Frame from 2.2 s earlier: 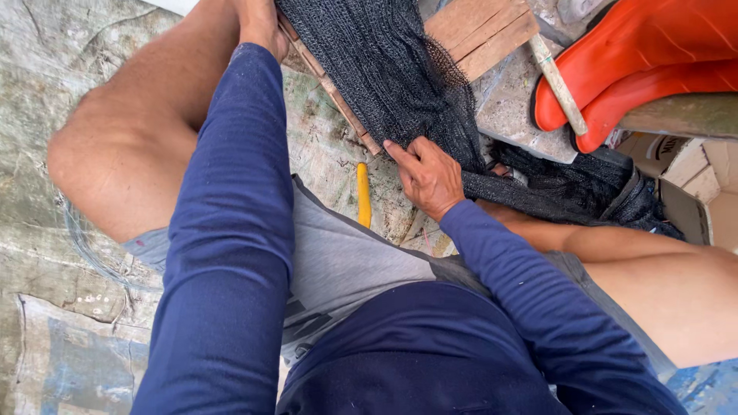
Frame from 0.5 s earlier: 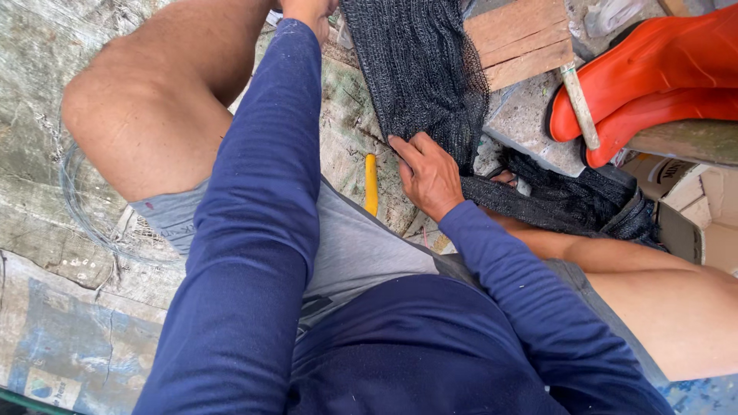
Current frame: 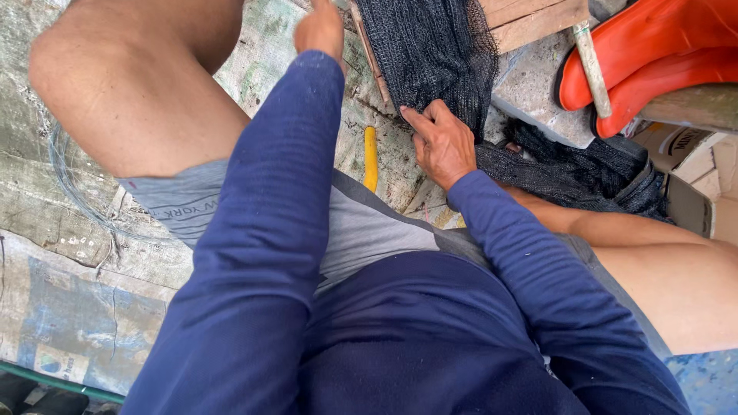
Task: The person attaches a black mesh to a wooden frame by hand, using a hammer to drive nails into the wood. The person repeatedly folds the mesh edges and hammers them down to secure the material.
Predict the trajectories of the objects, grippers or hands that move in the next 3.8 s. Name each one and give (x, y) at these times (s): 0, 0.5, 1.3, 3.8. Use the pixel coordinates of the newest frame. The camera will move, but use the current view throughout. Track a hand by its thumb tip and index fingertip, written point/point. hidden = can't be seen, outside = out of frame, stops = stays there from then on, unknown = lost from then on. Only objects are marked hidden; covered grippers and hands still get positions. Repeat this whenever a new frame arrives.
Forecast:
black mesh netting: (432, 63) (436, 64) (431, 56) (424, 43)
wooden plank frame: (484, 17) (497, 22) outside outside
left hand: outside/(331, 21) (380, 22)/(382, 47) (381, 46)/(384, 59) outside
right hand: (420, 135)/(404, 113) (417, 135)/(402, 114) (417, 149)/(402, 120) (460, 35)/(497, 11)

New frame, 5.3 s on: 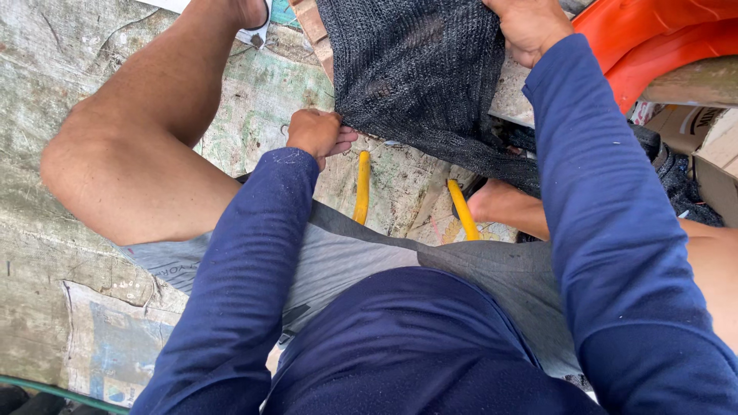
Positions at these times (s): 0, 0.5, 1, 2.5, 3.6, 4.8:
black mesh netting: (415, 75) (423, 77) (404, 80) (421, 44) outside (350, 182)
wooden plank frame: (398, 29) (397, 27) (467, 23) (443, 0) outside (438, 64)
left hand: (336, 115)/(342, 121) (337, 116)/(340, 120) (340, 116)/(338, 118) (318, 51)/(312, 55) outside (339, 138)/(313, 67)

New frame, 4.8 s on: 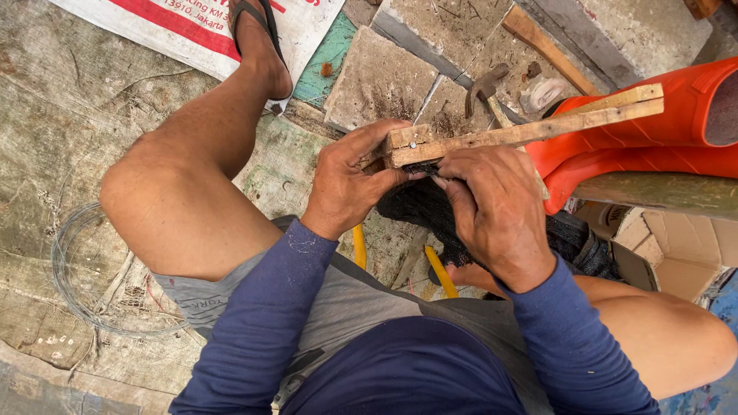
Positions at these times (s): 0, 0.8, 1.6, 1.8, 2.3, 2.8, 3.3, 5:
black mesh netting: (424, 207) (457, 213) (468, 194) (468, 186) (471, 181) (470, 180) (477, 185) (503, 177)
wooden plank frame: (507, 133) (534, 127) (568, 109) (576, 95) (580, 81) (575, 81) (579, 88) (668, 127)
left hand: (411, 176)/(407, 124) (421, 201)/(410, 121) (427, 192)/(405, 126) (421, 169)/(392, 115) (404, 153)/(400, 129) (415, 178)/(399, 121) (427, 174)/(407, 117) (444, 129)/(437, 117)
right hand: (442, 182)/(448, 170) (463, 173)/(447, 147) (439, 130)/(441, 113) (437, 122)/(435, 107) (447, 101)/(451, 92) (452, 105)/(454, 94) (464, 152)/(451, 93) (504, 85)/(513, 83)

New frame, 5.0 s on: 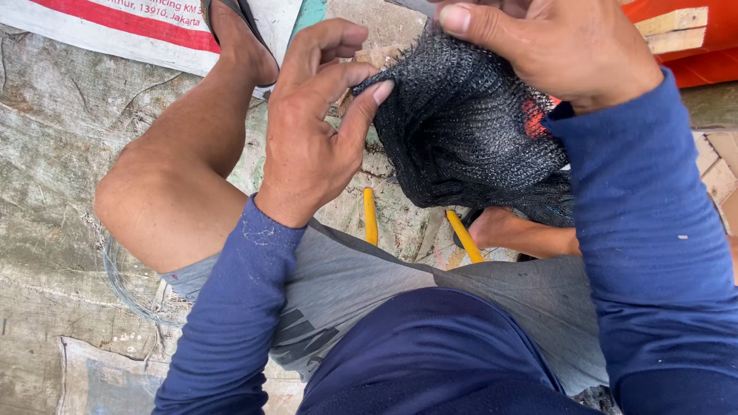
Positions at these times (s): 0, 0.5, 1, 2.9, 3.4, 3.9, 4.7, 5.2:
black mesh netting: (467, 133) (444, 153) (447, 138) (455, 151) (480, 121) (479, 131) (442, 149) (456, 129)
wooden plank frame: (657, 35) (574, 53) (577, 39) (396, 37) (623, 121) (568, 60) (496, 94) (516, 81)
small plastic bag of nails: hidden hidden hidden hidden hidden hidden (532, 33) (523, 48)
left hand: (385, 89)/(374, 76) (384, 85)/(369, 72) (372, 66)/(365, 68) (400, 71)/(398, 36) (369, 102)/(386, 46) (368, 98)/(370, 57) (360, 136)/(345, 100) (379, 120)/(365, 80)
right hand: (452, 21)/(469, 14) (405, 86)/(412, 62) (418, 57)/(431, 41) (409, 58)/(410, 48) (567, 99)/(549, 75) outside (541, 34)/(537, 36) (536, 52)/(533, 49)

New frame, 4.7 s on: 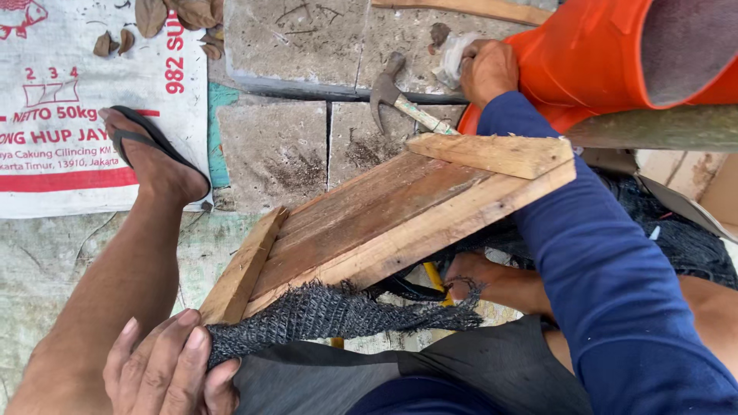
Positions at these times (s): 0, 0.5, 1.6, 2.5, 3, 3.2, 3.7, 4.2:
wooden plank frame: (386, 219) (394, 215) hidden (378, 219) (370, 218) (378, 218) (382, 219) (355, 259)
left hand: (226, 358)/(197, 333) (233, 347)/(202, 318) unknown
right hand: (464, 60)/(462, 61) (470, 73)/(466, 69) (460, 68)/(471, 64) (468, 60)/(470, 54) (471, 57)/(472, 52) (473, 52)/(472, 49) (470, 55)/(473, 45) (508, 5)/(513, 4)

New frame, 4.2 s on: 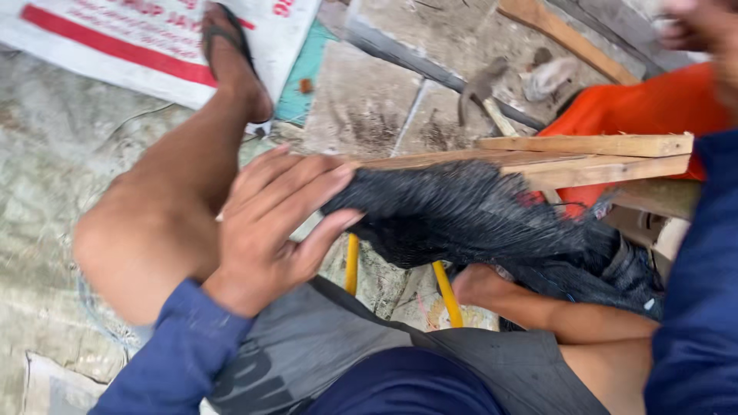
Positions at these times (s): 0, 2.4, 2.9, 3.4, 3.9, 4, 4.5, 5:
black mesh netting: (455, 213) (425, 205) (440, 205) (432, 228) (430, 262) (429, 264) (392, 277) (395, 272)
wooden plank frame: (513, 164) (523, 157) (536, 157) (554, 186) (489, 233) (489, 236) (482, 263) (474, 260)
claw hammer: (502, 121) (502, 121) (501, 90) (636, 65) outside outside outside outside
small metal nail: hidden (308, 208) (323, 195) (314, 211) (306, 240) (302, 242) (303, 256) (302, 253)
left hand: (353, 215)/(340, 173) (294, 186)/(301, 167) (310, 179)/(315, 178) (315, 183)/(316, 173) (323, 203)/(321, 183) (321, 203)/(321, 185) (321, 214)/(327, 191) (322, 212)/(327, 188)
right hand: (630, 32)/(633, 33) (644, 124)/(623, 132) (519, 125)/(518, 121) (654, 99)/(643, 77) outside outside outside/(430, 408) (464, 389)/(486, 326)

